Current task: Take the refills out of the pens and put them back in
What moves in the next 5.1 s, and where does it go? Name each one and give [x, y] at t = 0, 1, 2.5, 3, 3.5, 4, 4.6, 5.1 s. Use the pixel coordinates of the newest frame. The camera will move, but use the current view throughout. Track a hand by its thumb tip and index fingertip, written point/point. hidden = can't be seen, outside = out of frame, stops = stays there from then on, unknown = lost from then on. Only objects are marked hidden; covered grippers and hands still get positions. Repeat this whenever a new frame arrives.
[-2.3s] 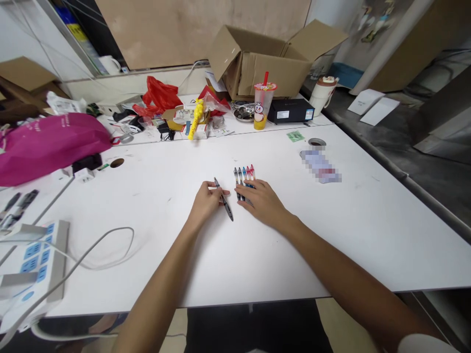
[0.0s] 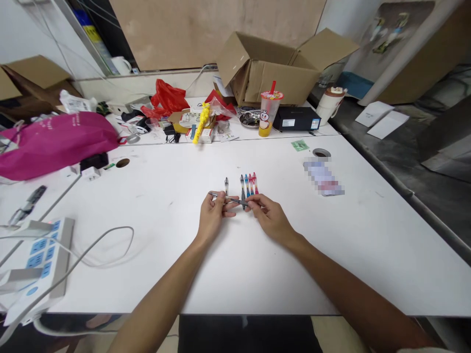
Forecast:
black gel pen: [231, 199] [228, 195] [209, 193] [222, 198] [214, 193] [224, 198] [232, 200] [233, 199]
left hand: [224, 190]/[225, 197] [211, 188]/[216, 195] [205, 184]/[209, 191] [219, 188]/[223, 195] [216, 187]/[218, 193] [222, 189]/[224, 194] [233, 195]/[228, 193] [228, 192]/[225, 193]
right hand: [249, 204]/[246, 201] [254, 200]/[255, 197] [259, 196]/[257, 199] [251, 203]/[251, 203] [253, 203]/[249, 198] [252, 206]/[245, 201] [250, 207]/[247, 204] [250, 207]/[247, 204]

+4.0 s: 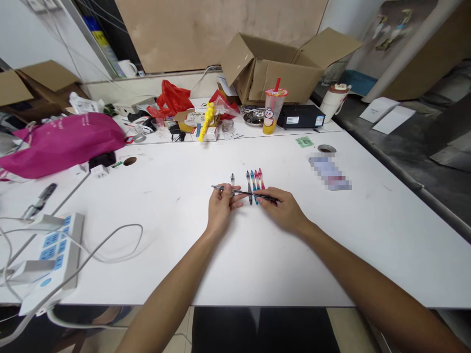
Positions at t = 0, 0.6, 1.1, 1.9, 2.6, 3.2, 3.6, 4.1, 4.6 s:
black gel pen: [232, 191] [240, 191] [240, 192] [241, 195] [234, 199] [233, 200] [245, 195] [240, 190] [240, 190]
left hand: [230, 182]/[231, 188] [240, 188]/[235, 187] [236, 185]/[232, 187] [238, 187]/[234, 188] [228, 184]/[221, 176] [230, 184]/[219, 175] [230, 186]/[230, 182] [233, 197]/[238, 193] [232, 195]/[236, 192]
right hand: [259, 199]/[253, 194] [258, 200]/[254, 198] [257, 200]/[255, 198] [253, 202]/[255, 209] [257, 200]/[253, 197] [249, 221]/[240, 203] [245, 216]/[237, 206] [242, 207]/[236, 200] [251, 206]/[245, 194]

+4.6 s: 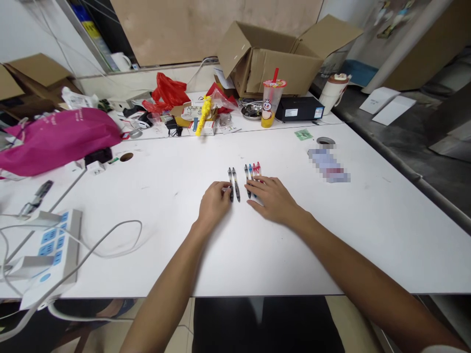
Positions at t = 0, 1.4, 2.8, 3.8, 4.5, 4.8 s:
black gel pen: [247, 181] [240, 188] [237, 186] [224, 183] [213, 179] [226, 183]
left hand: [229, 190]/[234, 186] [232, 176]/[230, 182] [220, 175]/[230, 183] [223, 173]/[224, 181] [208, 169]/[213, 177] [225, 173]/[226, 180]
right hand: [249, 200]/[243, 188] [251, 196]/[249, 201] [254, 191]/[252, 186] [255, 188]/[255, 192] [260, 184]/[260, 188] [254, 189]/[254, 193]

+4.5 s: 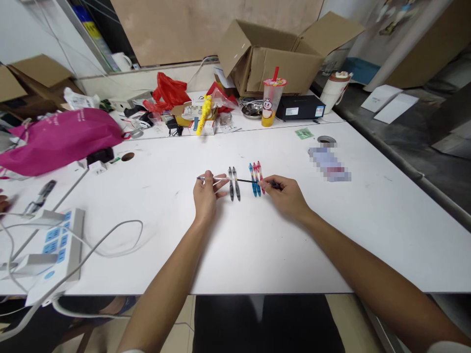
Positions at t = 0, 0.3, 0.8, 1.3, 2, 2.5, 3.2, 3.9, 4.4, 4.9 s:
black gel pen: [213, 178] [227, 183] [221, 181] [231, 184] [237, 185] [235, 183] [236, 184] [237, 189] [234, 193] [246, 184]
left hand: [209, 168]/[214, 176] [226, 173]/[227, 179] [220, 172]/[222, 179] [225, 173]/[227, 181] [234, 177]/[233, 183] [233, 176]/[229, 182] [233, 177]/[231, 182] [232, 178]/[222, 169] [230, 178]/[223, 173] [222, 178]/[222, 174]
right hand: [260, 183]/[261, 188] [255, 188]/[255, 192] [258, 189]/[254, 185] [256, 194]/[248, 186] [256, 188]/[255, 191] [254, 191]/[254, 192] [253, 192]/[253, 194] [252, 191]/[250, 204] [249, 213]/[239, 193] [246, 204]/[240, 195]

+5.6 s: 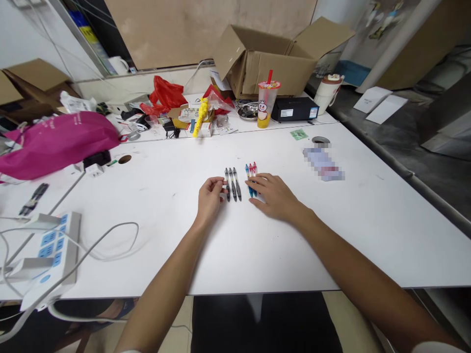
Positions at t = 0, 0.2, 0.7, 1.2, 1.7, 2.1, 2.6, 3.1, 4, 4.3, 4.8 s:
blue gel pen: [249, 180] [246, 180] [251, 163] [230, 185] [233, 186] [238, 189] [237, 186] [233, 186] [215, 181] [218, 181] [221, 182]
left hand: [223, 182]/[224, 181] [223, 182]/[225, 181] [222, 178]/[226, 179] [223, 176]/[226, 178] [229, 178]/[234, 180] [229, 177]/[232, 183] [227, 176]/[230, 183] [227, 176]/[228, 184] [211, 172]/[215, 180] [216, 173]/[218, 180] [220, 174]/[222, 181]
right hand: [250, 199]/[243, 185] [251, 194]/[246, 190] [260, 183]/[253, 176] [253, 197]/[246, 196] [246, 191]/[245, 206] [248, 197]/[249, 203] [250, 191]/[249, 185] [250, 191]/[248, 186] [268, 173]/[260, 177] [251, 189]/[262, 189] [253, 187]/[271, 190]

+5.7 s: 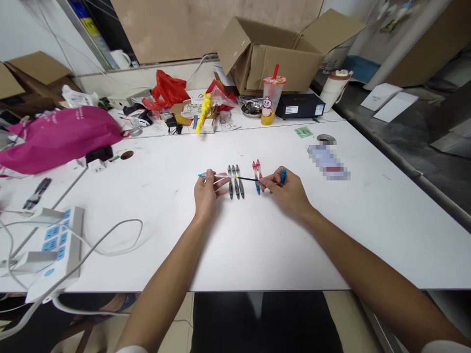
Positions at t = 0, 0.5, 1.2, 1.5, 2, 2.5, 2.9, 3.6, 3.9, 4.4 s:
blue gel pen: [215, 176] [228, 179] [224, 179] [225, 179] [239, 183] [236, 183] [236, 183] [229, 188] [234, 189] [247, 182]
left hand: [211, 168]/[216, 175] [225, 171]/[227, 178] [221, 171]/[224, 178] [224, 171]/[227, 179] [236, 175]/[236, 181] [233, 174]/[229, 180] [233, 175]/[230, 180] [223, 172]/[217, 168] [233, 177]/[220, 163] [228, 176]/[227, 175]
right hand: [261, 179]/[279, 183] [258, 182]/[276, 186] [261, 183]/[259, 185] [257, 188]/[255, 186] [255, 188]/[253, 189] [254, 188]/[253, 188] [254, 188]/[256, 198] [252, 195]/[249, 189] [245, 213]/[235, 204] [246, 200]/[242, 196]

